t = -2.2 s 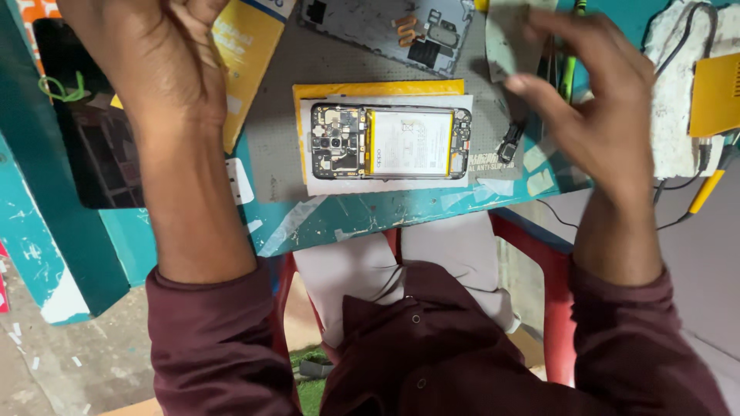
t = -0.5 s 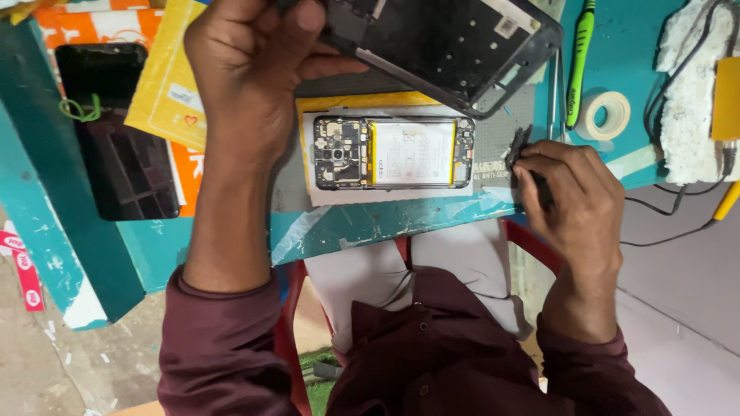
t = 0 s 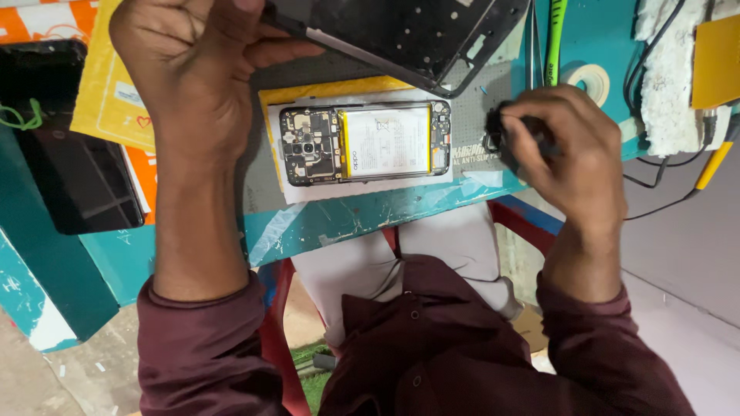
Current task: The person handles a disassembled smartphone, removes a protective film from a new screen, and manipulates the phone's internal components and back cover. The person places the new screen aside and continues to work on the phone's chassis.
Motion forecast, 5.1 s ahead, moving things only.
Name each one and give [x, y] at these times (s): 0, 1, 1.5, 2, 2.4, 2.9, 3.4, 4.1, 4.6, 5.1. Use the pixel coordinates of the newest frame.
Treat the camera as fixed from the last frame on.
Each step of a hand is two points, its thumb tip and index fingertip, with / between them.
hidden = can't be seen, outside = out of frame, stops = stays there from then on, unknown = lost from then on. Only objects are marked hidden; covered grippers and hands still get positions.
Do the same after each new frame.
black phone housing frame: [393, 25] [389, 31] [392, 36] [382, 33] [384, 34] [376, 40] [374, 41] [363, 37] [383, 39] [386, 33]
small black speaker module: [495, 129] [499, 131] [501, 129] [545, 124] [535, 129] [523, 142] [487, 140] [487, 140] [489, 150] [524, 142]
left hand: outside/[259, 7] [228, 4]/[254, 18] [228, 4]/[256, 14] outside/[247, 20] outside/[249, 10] [219, 1]/[244, 13] outside/[239, 10] outside outside/[270, 7] outside
right hand: [504, 118]/[516, 114] [494, 165]/[512, 136] [499, 155]/[509, 151] [582, 117]/[578, 122] [575, 116]/[568, 126] [549, 136]/[556, 135] [501, 164]/[513, 161] [587, 108]/[569, 101] [510, 156]/[494, 140] [531, 133]/[544, 129]

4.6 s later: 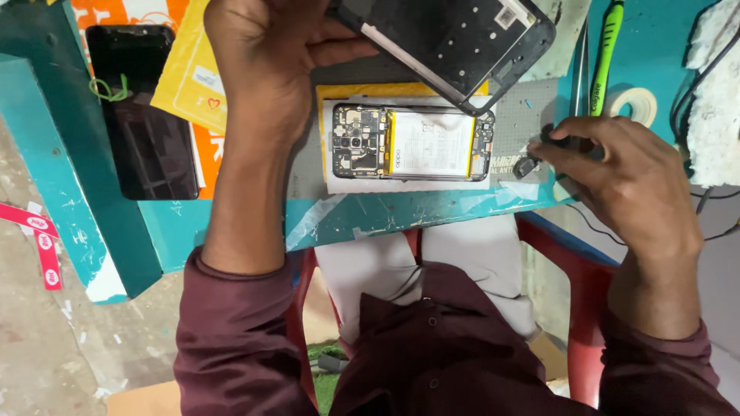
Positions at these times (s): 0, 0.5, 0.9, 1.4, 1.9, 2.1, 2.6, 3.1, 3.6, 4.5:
black phone housing frame: [439, 40] [443, 35] [451, 42] [374, 3] [371, 38] [373, 46] [377, 59] [379, 61] [398, 44] [433, 22]
small black speaker module: [531, 158] [570, 153] [531, 143] [408, 166] [492, 106] [489, 97] [475, 110] [477, 111] [492, 108] [493, 105]
left hand: outside/[336, 5] outside outside [316, 29]/outside [359, 112]/outside [358, 122]/outside [354, 131]/outside [358, 132]/outside [357, 108]/outside [450, 123]/[463, 82]
right hand: [552, 167]/[536, 149] [577, 144]/[592, 141] [536, 136]/[548, 128] [432, 175]/[435, 175] [508, 117]/[524, 79] [509, 108]/[522, 75] [484, 113]/[503, 76] [488, 118]/[504, 75] [492, 110]/[515, 77] [516, 100]/[542, 76]

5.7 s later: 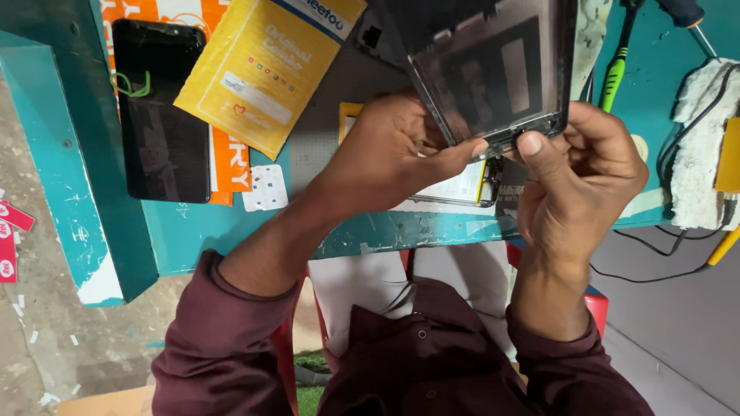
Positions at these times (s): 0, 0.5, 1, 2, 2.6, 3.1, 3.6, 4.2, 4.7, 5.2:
black phone housing frame: [483, 55] [493, 29] [492, 35] [486, 102] [495, 101] [515, 93] [573, 107] [418, 197] [425, 211] [440, 205]
left hand: [477, 151]/[486, 131] [485, 144]/[490, 128] [482, 125]/[478, 134] [468, 159]/[485, 10] [462, 152]/[452, 23] [447, 170]/[446, 47] [403, 81]/[398, 46] [363, 267]/[343, 155] [359, 260]/[342, 173] [364, 231]/[348, 186]
right hand: [529, 133]/[558, 105] [536, 127]/[555, 106] [531, 127]/[553, 103] [539, 178]/[543, 188] [558, 181]/[627, 137] [606, 155]/[659, 109] [642, 163]/[668, 135] [500, 222]/[517, 177] [507, 228]/[520, 197] [511, 223]/[533, 203]

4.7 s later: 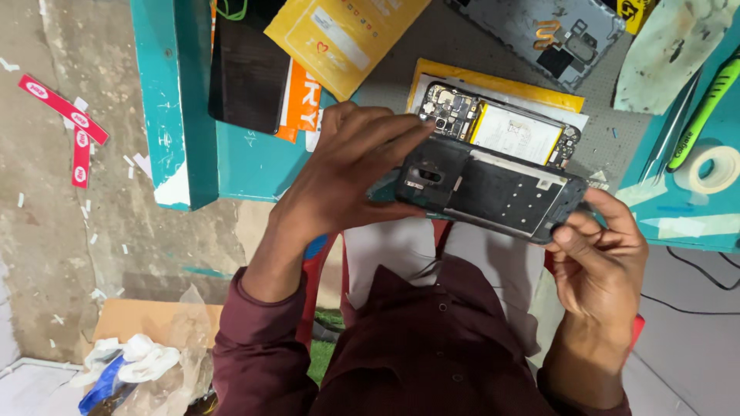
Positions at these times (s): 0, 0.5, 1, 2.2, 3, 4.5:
black phone housing frame: [490, 190] [509, 186] [526, 217] [443, 158] [493, 164] [550, 187]
left hand: [417, 221]/[429, 128] [431, 193]/[438, 138] [431, 189]/[440, 181] [452, 227]/[445, 174] [451, 228]/[440, 165] [487, 252]/[486, 213]
right hand: [565, 229]/[588, 199] [572, 224]/[601, 209] [589, 239]/[616, 244] [490, 264]/[508, 274] [625, 148]/[630, 142] [573, 207]/[563, 209]

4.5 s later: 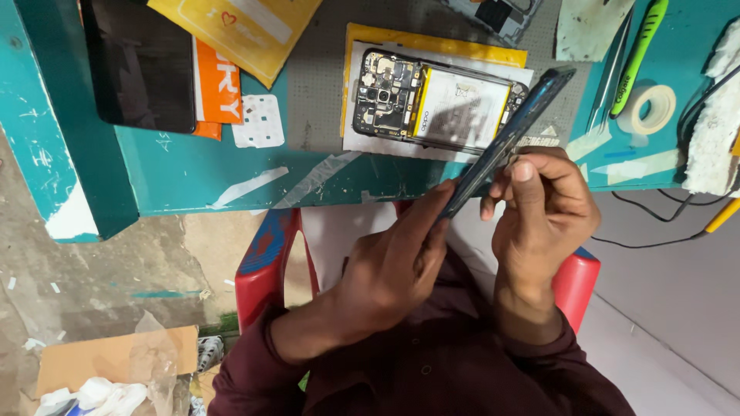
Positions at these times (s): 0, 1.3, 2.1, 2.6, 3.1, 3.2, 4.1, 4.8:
black phone housing frame: [499, 148] [465, 159] [470, 205] [467, 257] [475, 261] [472, 263] [465, 267] [463, 267]
small black speaker module: hidden [381, 274] [387, 287] [396, 307] [399, 309] [397, 312] stops
left hand: [446, 228]/[436, 188] [385, 237]/[400, 127] [397, 256]/[418, 163] [413, 273]/[440, 198] [417, 276]/[451, 208] stops
right hand: [526, 166]/[517, 170] [563, 180]/[548, 183] [626, 196]/[624, 196] [494, 209]/[491, 189] [496, 223]/[499, 201] [498, 221]/[501, 205] [482, 220]/[486, 202] [491, 211]/[488, 198]

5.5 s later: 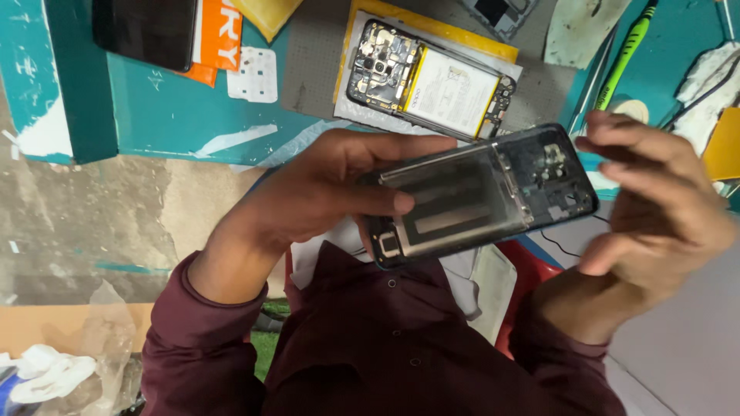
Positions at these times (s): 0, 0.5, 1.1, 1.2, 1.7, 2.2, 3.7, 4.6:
black phone housing frame: [480, 194] [524, 162] [523, 175] [520, 174] [530, 150] [474, 204] outside outside
small black speaker module: [387, 243] [399, 216] [396, 220] [395, 216] [384, 205] [391, 253] [418, 13] hidden
yellow Meetoo padded envelope: [264, 14] [264, 14] [264, 14] [264, 14] [264, 14] [264, 14] [264, 14] outside
left hand: [408, 208]/[447, 148] [430, 174]/[477, 93] [428, 179]/[482, 98] [423, 176]/[477, 100] [418, 166]/[484, 80] [420, 220]/[459, 145] outside outside
right hand: [578, 257]/[607, 155] [551, 211]/[615, 163] [547, 221]/[588, 197] [545, 227]/[585, 184] [599, 176]/[655, 146] [527, 202]/[537, 196] outside outside/[642, 3]

